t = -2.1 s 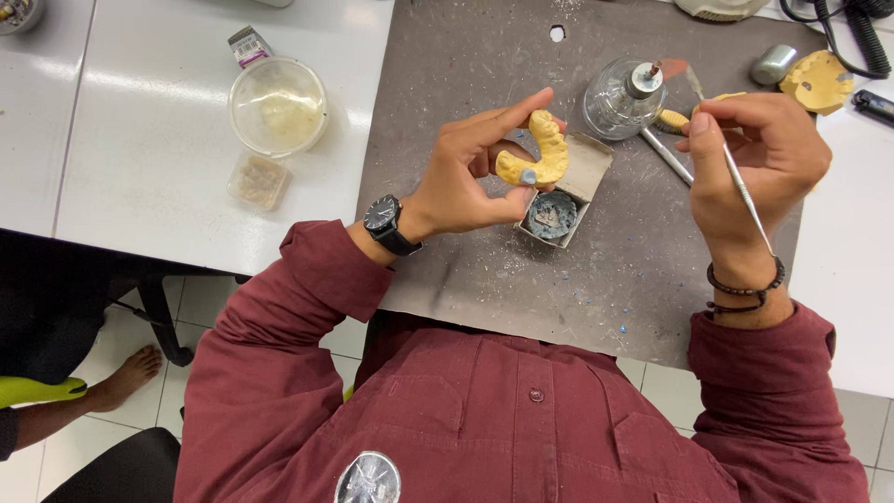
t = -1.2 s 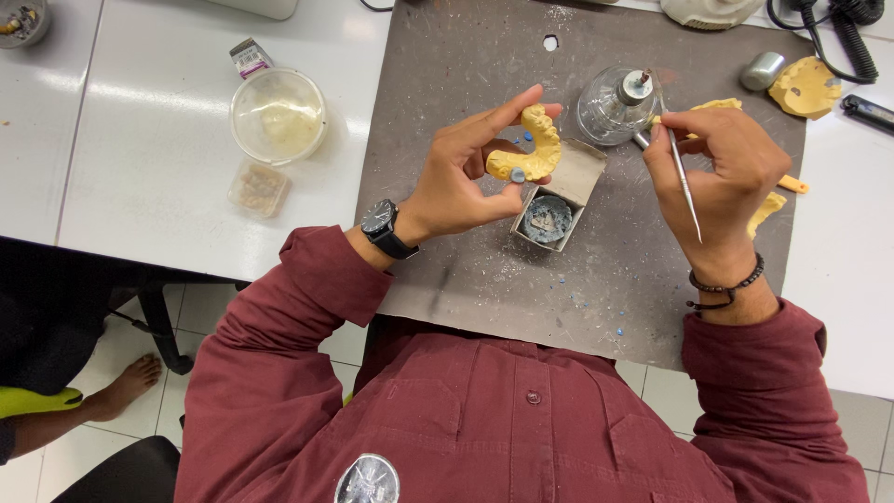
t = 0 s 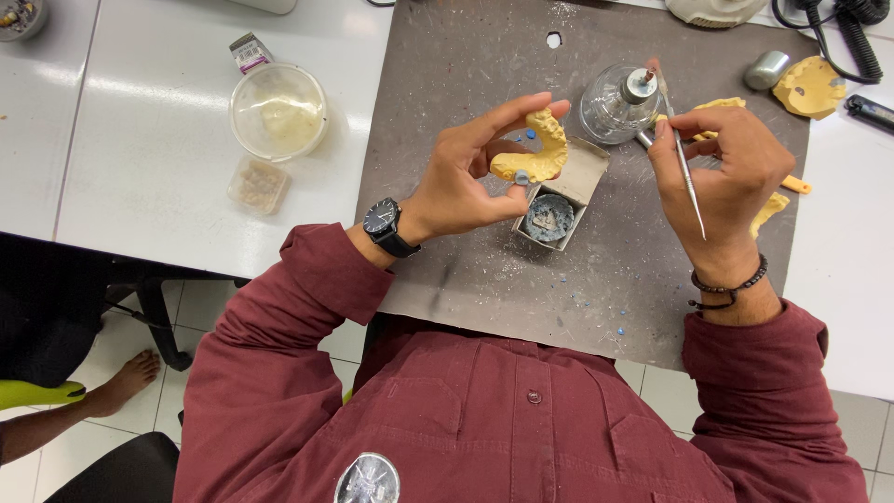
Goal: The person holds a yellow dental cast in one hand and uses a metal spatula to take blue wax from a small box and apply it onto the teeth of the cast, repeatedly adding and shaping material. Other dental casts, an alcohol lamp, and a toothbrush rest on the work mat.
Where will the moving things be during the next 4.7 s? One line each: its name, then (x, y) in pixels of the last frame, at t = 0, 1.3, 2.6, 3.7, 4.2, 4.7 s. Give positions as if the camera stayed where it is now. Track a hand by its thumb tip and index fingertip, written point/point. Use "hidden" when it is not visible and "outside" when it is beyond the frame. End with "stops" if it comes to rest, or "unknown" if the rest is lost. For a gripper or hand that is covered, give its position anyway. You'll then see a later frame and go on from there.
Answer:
yellow horseshoe dental cast with blue wax tooth: (542, 155) (528, 140) (521, 131) (530, 160) stops
metal wax spatula: (682, 156) (684, 157) (629, 230) (638, 232) (627, 238) (628, 237)
left hand: (518, 189)/(542, 99) (531, 170)/(519, 93) (512, 156)/(517, 89) (521, 185)/(546, 118) (521, 185)/(546, 128) (521, 185)/(547, 128)
right hand: (663, 123)/(677, 129) (664, 124)/(672, 124) (572, 222)/(588, 216) (577, 202)/(597, 201) (568, 207)/(586, 206) (565, 203)/(585, 207)

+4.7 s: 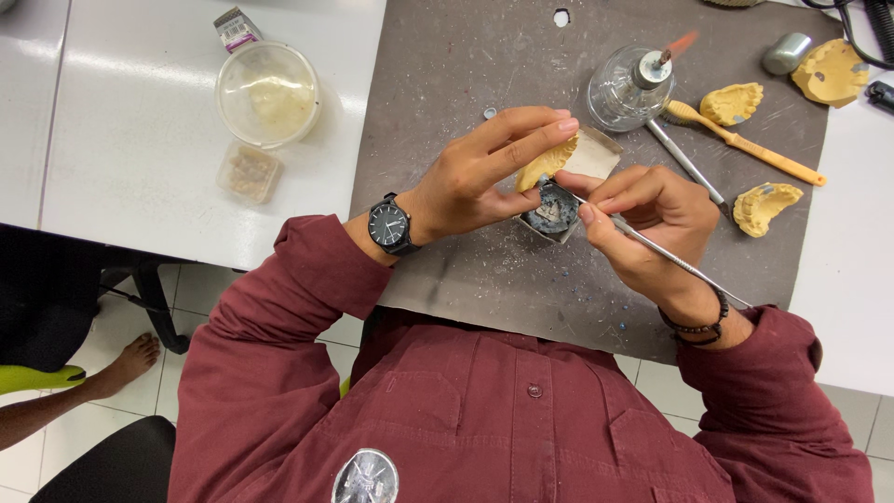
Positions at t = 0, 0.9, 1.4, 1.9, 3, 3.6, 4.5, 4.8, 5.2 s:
yellow horseshoe dental cast with blue wax tooth: (549, 162) (548, 161) (547, 161) (547, 161) (553, 165) (557, 187) (531, 176) (513, 168) (539, 159)
metal wax spatula: (651, 245) (652, 242) (651, 245) (650, 245) (691, 218) (694, 220) (640, 210) (653, 219) (681, 225)
left hand: (536, 184)/(571, 128) (536, 184)/(570, 125) (537, 183)/(569, 126) (537, 181)/(567, 123) (535, 196)/(540, 108) (550, 216)/(533, 140) (562, 225)/(521, 145) (565, 199)/(526, 123) (551, 222)/(527, 120)
right hand: (584, 205)/(606, 211) (585, 203)/(605, 206) (581, 205)/(601, 210) (583, 204)/(605, 210) (649, 168)/(678, 171) (661, 191)/(633, 171) (582, 195)/(586, 174) (632, 190)/(595, 173) (662, 183)/(619, 172)

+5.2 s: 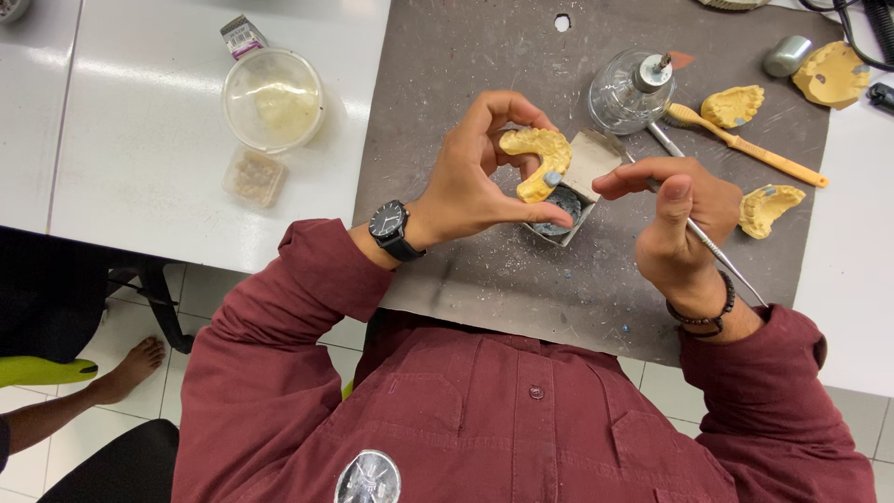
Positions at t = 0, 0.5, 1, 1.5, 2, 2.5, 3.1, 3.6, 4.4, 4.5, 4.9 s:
yellow horseshoe dental cast with blue wax tooth: (546, 159) (568, 176) (567, 168) (549, 170) (546, 159) (542, 159) (539, 155) (515, 117) (526, 128) (534, 142) (550, 169)
metal wax spatula: (691, 224) (655, 212) (663, 204) (717, 181) (702, 153) (702, 154) (701, 151) (673, 220) (696, 208) (710, 195) (684, 224)
left hand: (559, 222)/(533, 120) (554, 218)/(577, 106) (556, 209)/(573, 129) (539, 205)/(568, 119) (547, 195)/(564, 98) (548, 199)/(562, 103) (541, 193)/(552, 89) (528, 146)/(511, 52) (536, 164)/(526, 67) (540, 179)/(540, 79) (549, 211)/(565, 123)
right hand: (672, 182)/(626, 172) (580, 186)/(605, 156) (632, 171)/(616, 157) (690, 126)/(700, 134) (683, 115)/(697, 122) (680, 117)/(693, 125) (681, 112)/(692, 120) (600, 202)/(632, 210) (621, 190)/(640, 193) (645, 186)/(658, 181) (631, 207)/(638, 205)

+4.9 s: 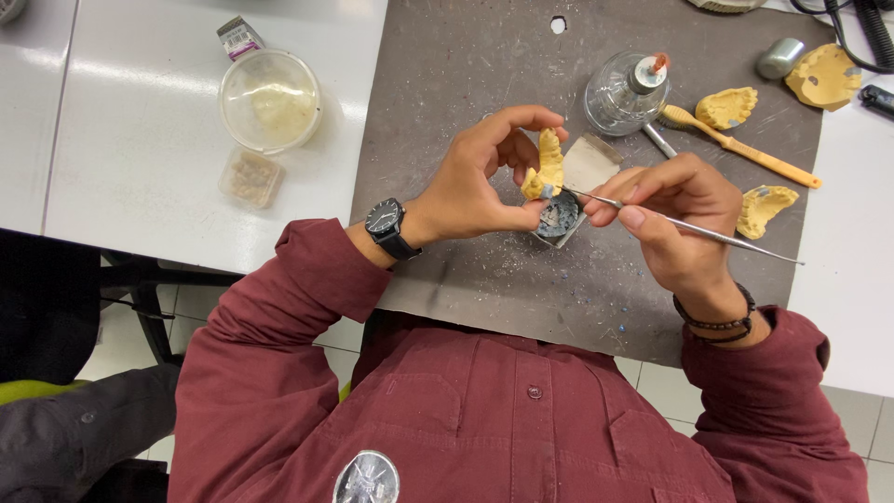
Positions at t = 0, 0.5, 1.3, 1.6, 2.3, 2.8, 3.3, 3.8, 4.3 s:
metal wax spatula: (679, 224) (664, 237) (665, 239) (665, 238) (663, 239) (662, 239) stops
right hand: (626, 206)/(633, 204) (604, 207)/(623, 207) (592, 205)/(615, 206) (596, 203)/(617, 205) (591, 204)/(614, 208) (589, 203)/(612, 207) (584, 210)/(608, 213) stops

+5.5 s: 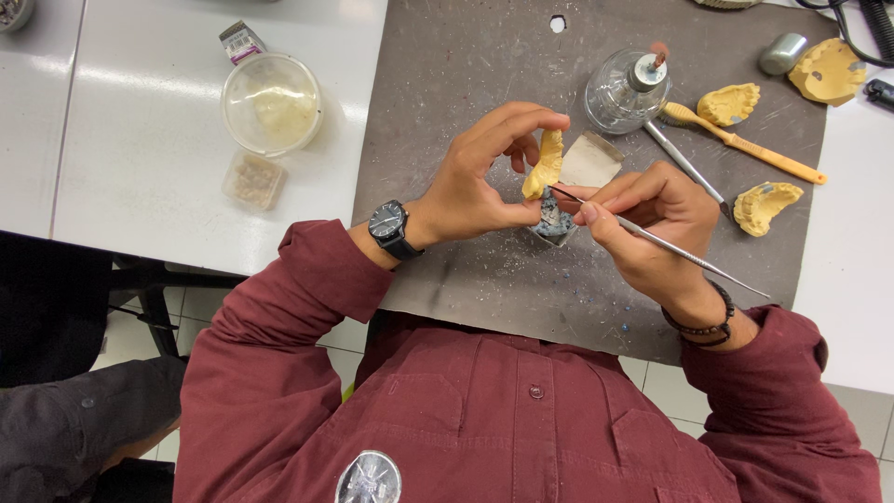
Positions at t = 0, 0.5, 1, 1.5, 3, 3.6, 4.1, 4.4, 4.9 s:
yellow horseshoe dental cast with blue wax tooth: (545, 166) (550, 167) (562, 184) (591, 200) (612, 186) (594, 160) (594, 146) (592, 145) (590, 138)
metal wax spatula: (659, 242) (690, 227) (676, 226) (641, 256) (668, 247) (645, 226) (654, 217) stops
left hand: (538, 201)/(564, 122) (535, 199)/(559, 122) (543, 216)/(560, 134) (562, 229)/(562, 138) (587, 240)/(615, 103) (568, 188)/(605, 99) (570, 179)/(596, 85) (571, 170)/(593, 85) (570, 164)/(591, 76)
right hand: (589, 206)/(612, 207) (634, 179)/(655, 190) (620, 209)/(633, 187) (589, 227)/(620, 230) (610, 207)/(647, 214) (597, 191)/(622, 190) (599, 180)/(626, 176) stops

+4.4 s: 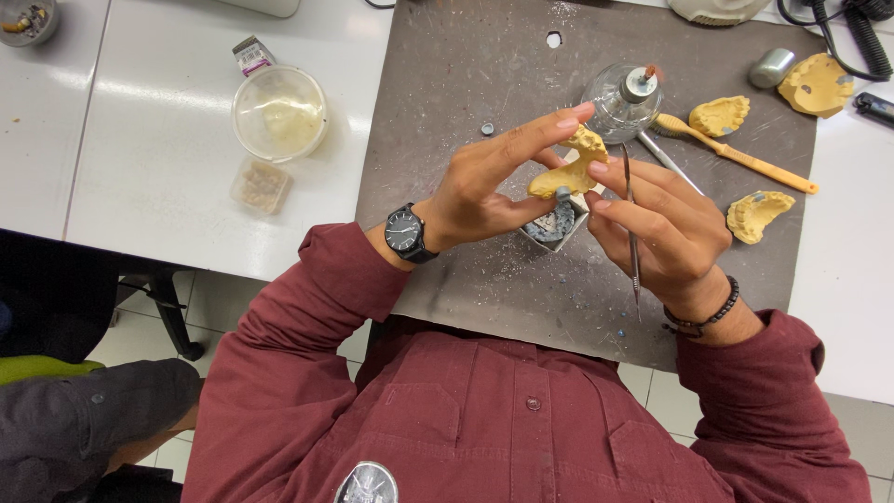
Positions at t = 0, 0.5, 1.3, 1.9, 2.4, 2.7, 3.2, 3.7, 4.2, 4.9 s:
yellow horseshoe dental cast with blue wax tooth: (576, 169) (574, 163) (573, 168) (549, 136) (541, 165) (534, 204) (526, 184) (532, 161) (538, 142) (515, 108)
metal wax spatula: (631, 232) (631, 227) (637, 231) (673, 187) (670, 195) (663, 196) (670, 177) (676, 150) (677, 153) (677, 180)
left hand: (560, 190)/(572, 120) (559, 185)/(571, 113) (558, 199)/(567, 109) (546, 172)/(561, 85) (557, 199)/(584, 148) (536, 237)/(575, 230) (538, 228)/(572, 205) (540, 206)/(557, 131) (562, 180)/(558, 106) (543, 139)/(524, 60)
right hand: (585, 200)/(605, 196) (583, 195)/(604, 196) (587, 205)/(612, 189) (634, 148)/(665, 161) (627, 151)/(657, 160) (629, 146)/(654, 161) (659, 135)/(671, 141) (660, 115)/(670, 118) (658, 118)/(669, 120) (623, 158)/(631, 153)

